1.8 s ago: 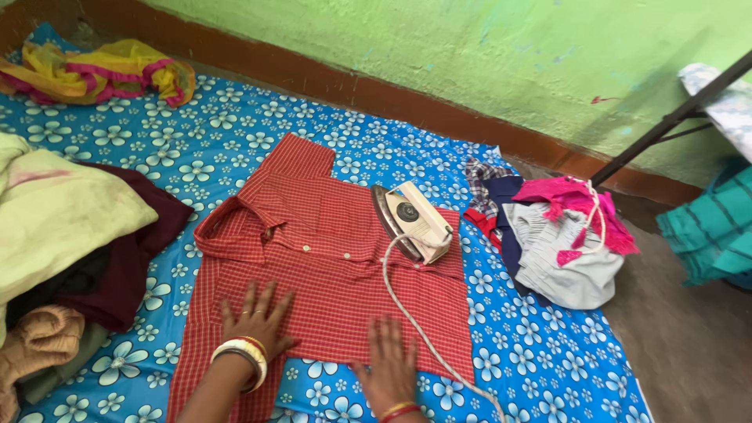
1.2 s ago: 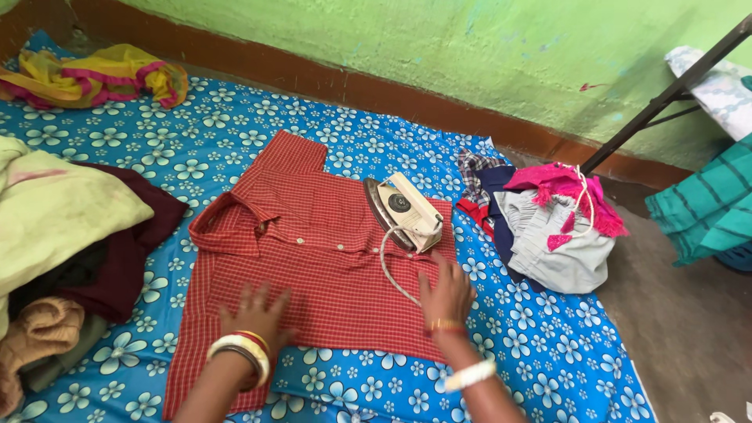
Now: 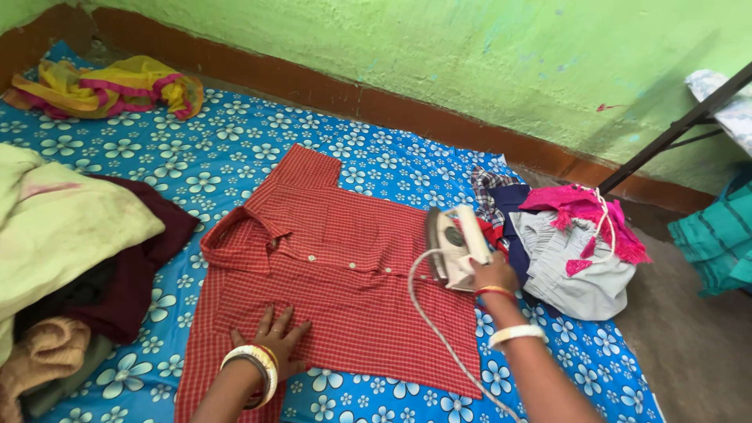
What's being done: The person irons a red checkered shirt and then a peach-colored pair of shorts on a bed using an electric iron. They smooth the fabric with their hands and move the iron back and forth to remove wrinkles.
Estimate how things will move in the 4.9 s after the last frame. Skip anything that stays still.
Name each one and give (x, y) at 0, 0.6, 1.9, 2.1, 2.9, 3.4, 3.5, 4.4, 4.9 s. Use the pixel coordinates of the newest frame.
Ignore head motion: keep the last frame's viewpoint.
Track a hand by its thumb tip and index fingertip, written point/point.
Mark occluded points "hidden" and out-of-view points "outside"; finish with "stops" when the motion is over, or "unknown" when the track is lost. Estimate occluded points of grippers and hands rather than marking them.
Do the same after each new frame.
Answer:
red checkered shirt: (335, 282) (335, 282) (335, 282) (335, 282) (335, 282) (356, 273) (354, 274) (404, 249) (373, 282)
cream electric iron: (456, 247) (434, 240) (386, 294) (384, 292) (505, 342) (538, 356) stops
left hand: (308, 369)/(308, 323) (308, 365)/(309, 326) (301, 383)/(300, 361) (298, 380)/(293, 360) (286, 381)/(256, 346) (255, 325)/(257, 316) (267, 317)/(260, 310) (346, 20)/(313, 13) (320, 329)/(293, 290)
right hand: (471, 261)/(492, 258) (453, 257)/(473, 251) (403, 318)/(425, 305) (394, 310)/(408, 276) (524, 357)/(535, 345) (488, 318)/(488, 297) (402, 348)/(421, 304) (588, 177)/(593, 175) (406, 287)/(397, 281)

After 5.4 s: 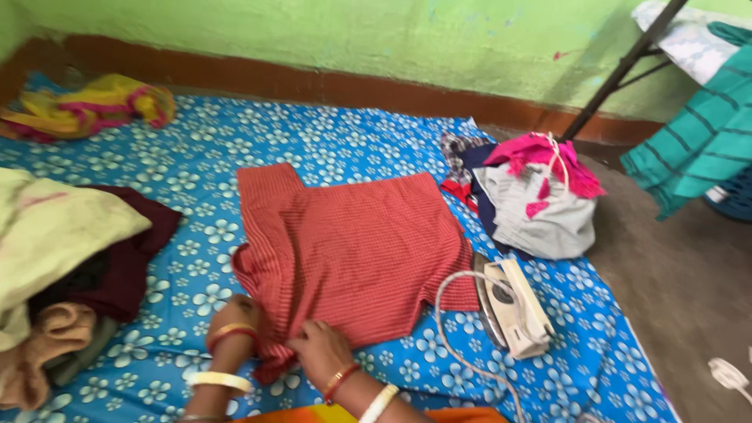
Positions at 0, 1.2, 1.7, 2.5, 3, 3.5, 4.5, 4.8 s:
red checkered shirt: (347, 258) (320, 278) (315, 278) (315, 278) (315, 278) (299, 282) (287, 263) (287, 263)
cream electric iron: (511, 305) (511, 305) (516, 313) (496, 254) (356, 301) (351, 305) stops
left hand: (253, 300)/(242, 303) (238, 347)/(235, 348) (263, 338)/(257, 303) (280, 348)/(278, 310) (332, 384)/(321, 365) (209, 370)/(186, 379) (206, 340)/(173, 334) (229, 297)/(206, 265)
right hand: (295, 350)/(288, 344) (387, 317)/(400, 289) (461, 259)/(474, 250) (498, 259)/(516, 251) (357, 290)/(369, 274) (355, 298)/(365, 281) stops

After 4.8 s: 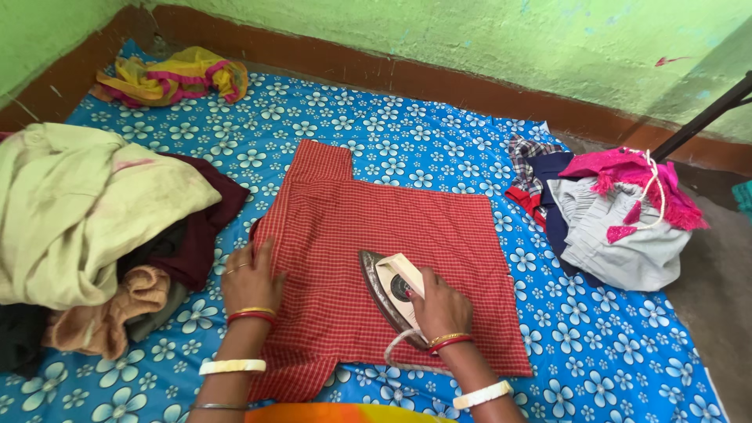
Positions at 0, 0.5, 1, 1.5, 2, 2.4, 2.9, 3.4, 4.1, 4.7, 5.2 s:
cream electric iron: (397, 293) (393, 265) (386, 252) (342, 262) (323, 221) (324, 216) (342, 246) (336, 203) (363, 229) (367, 233) (410, 234)
left hand: (288, 274)/(270, 240) (323, 301)/(308, 253) (317, 297)/(302, 248) (314, 292)/(299, 248) (316, 294)/(291, 246) (312, 296)/(292, 248) (309, 293)/(288, 247) (307, 291)/(288, 244) (308, 290)/(287, 245) (303, 299)/(290, 246) (304, 295)/(289, 249)
right hand: (411, 294)/(424, 277) (401, 263)/(418, 248) (394, 263)/(405, 213) (354, 272)/(358, 233) (332, 221)/(336, 186) (334, 215)/(339, 181) (352, 250)/(360, 213) (345, 202)/(353, 170) (371, 231)/(378, 199) (374, 236)/(384, 203) (420, 235)/(432, 204)

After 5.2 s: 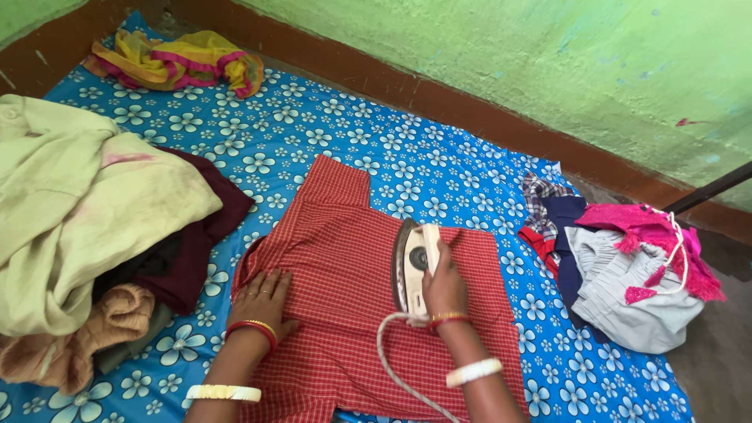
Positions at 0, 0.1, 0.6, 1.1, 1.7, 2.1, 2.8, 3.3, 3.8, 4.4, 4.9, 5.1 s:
cream electric iron: (416, 268) (418, 258) (431, 310) (445, 277) (476, 314) (470, 279) (471, 287) (467, 313) (465, 303) (422, 307) (389, 357) (382, 360)
left hand: (297, 326)/(287, 271) (298, 326)/(286, 271) (297, 326)/(284, 272) (301, 322)/(282, 272) (292, 300)/(267, 271) (312, 317)/(307, 279) (309, 329)/(307, 281) (312, 328)/(307, 282) (310, 328)/(308, 282) (315, 327)/(313, 281) (312, 303)/(309, 278) (308, 293)/(307, 273)
right hand: (428, 272)/(444, 241) (429, 260)/(445, 230) (441, 309)/(458, 278) (449, 279)/(468, 253) (480, 314)/(500, 285) (474, 278)/(493, 254) (473, 287)/(493, 263) (473, 313)/(495, 287) (468, 293)/(488, 265) (423, 307)/(441, 280) (382, 353)/(402, 314) (358, 364)/(380, 325)

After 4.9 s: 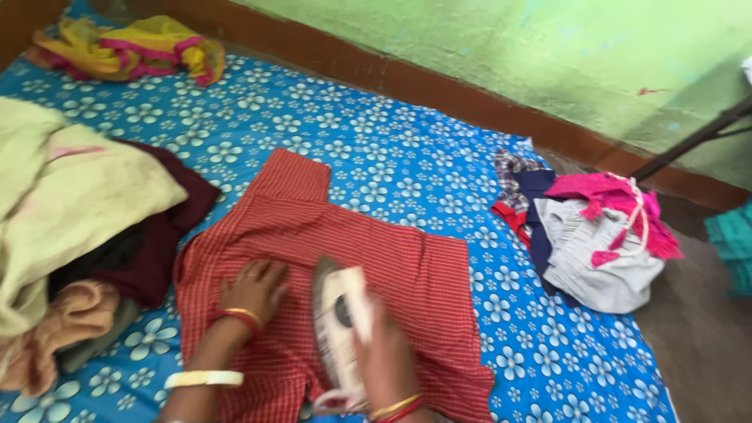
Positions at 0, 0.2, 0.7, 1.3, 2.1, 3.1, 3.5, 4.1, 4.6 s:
red checkered shirt: (311, 300) (311, 300) (349, 285) (367, 277) stops
cream electric iron: (343, 325) (336, 329) (348, 301) (348, 301) (380, 323) (383, 335) (391, 341) (414, 332) (376, 353)
left hand: (287, 287)/(283, 264) (282, 278)/(281, 259) (283, 285)/(273, 257) (289, 295)/(283, 252) (302, 320)/(300, 283) (403, 415)/(403, 385) (371, 422)/(376, 380) (319, 396)/(305, 311) (308, 393)/(275, 315)
right hand: (354, 329)/(371, 290) (330, 341)/(350, 302) (447, 269)/(454, 271) (474, 236)/(498, 221) (368, 317)/(384, 301) (386, 375)/(415, 306) (374, 351)/(394, 317) (403, 324)/(419, 316) (354, 348)/(376, 333)

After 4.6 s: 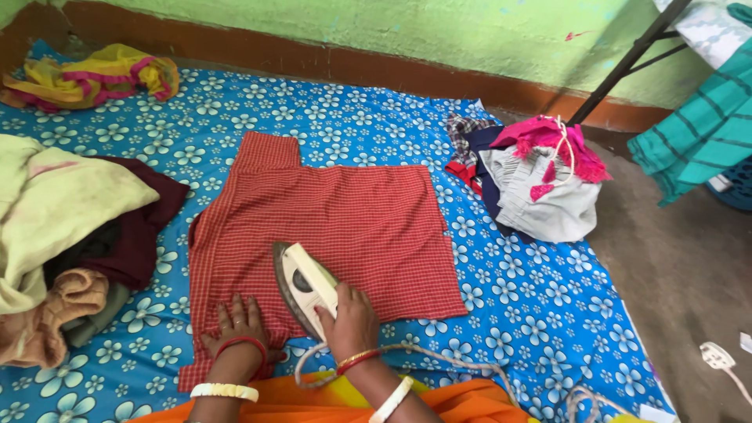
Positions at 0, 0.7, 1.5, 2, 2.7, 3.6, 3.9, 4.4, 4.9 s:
cream electric iron: (305, 288) (425, 266) (320, 256) (369, 245) (429, 241) (316, 213) (323, 212) (326, 226) (324, 220)
left hand: (288, 361)/(250, 297) (281, 322)/(250, 298) (298, 325)/(267, 271) (300, 326)/(270, 272) (287, 294)/(266, 263) (284, 302)/(253, 252) stops
right hand: (319, 309)/(337, 293) (426, 279)/(449, 280) (337, 283)/(355, 271) (380, 266)/(401, 262) (438, 257)/(462, 257) (341, 246)/(360, 236) (346, 240)/(366, 232) (353, 260)/(375, 252) (348, 250)/(371, 239)

